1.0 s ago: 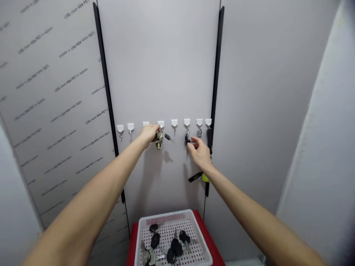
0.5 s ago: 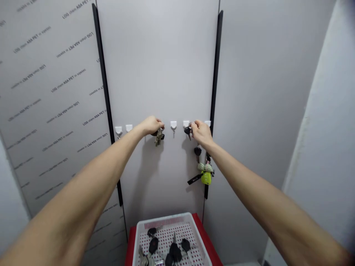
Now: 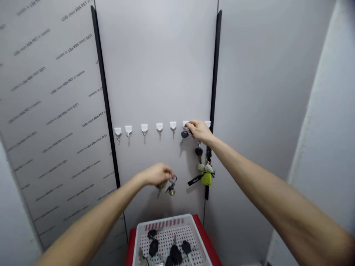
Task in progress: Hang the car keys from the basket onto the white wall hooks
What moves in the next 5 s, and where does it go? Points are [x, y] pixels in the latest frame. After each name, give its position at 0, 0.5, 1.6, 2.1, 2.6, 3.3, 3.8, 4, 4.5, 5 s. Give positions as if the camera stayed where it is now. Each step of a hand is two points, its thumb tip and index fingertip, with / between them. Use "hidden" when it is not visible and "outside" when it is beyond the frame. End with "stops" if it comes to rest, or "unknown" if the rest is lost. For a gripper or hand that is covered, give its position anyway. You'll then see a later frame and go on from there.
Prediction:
key bunch with brass keys and grey fob: [168, 185] [163, 261] hidden hidden hidden hidden hidden hidden hidden hidden
small black key bunch: [185, 133] [188, 131] [185, 247] [185, 247] [185, 247] hidden hidden hidden hidden hidden
black car key with silver chain: [199, 150] [199, 150] [198, 148] [220, 140] [217, 132] [186, 211] hidden hidden hidden hidden
keychain with green charm and black strap: [207, 174] [207, 174] [207, 174] [204, 174] [202, 154] [182, 237] [190, 231] [188, 239] stops
left hand: [171, 177]/[173, 181] [158, 252]/[166, 256] unknown
right hand: [188, 125]/[186, 129] [189, 121]/[185, 124] [199, 144]/[199, 143] [211, 136]/[209, 134] [215, 131]/[212, 132] [187, 212]/[186, 216] [171, 237]/[169, 227] [167, 244]/[165, 241] [190, 166]/[189, 185] [183, 173]/[186, 193]

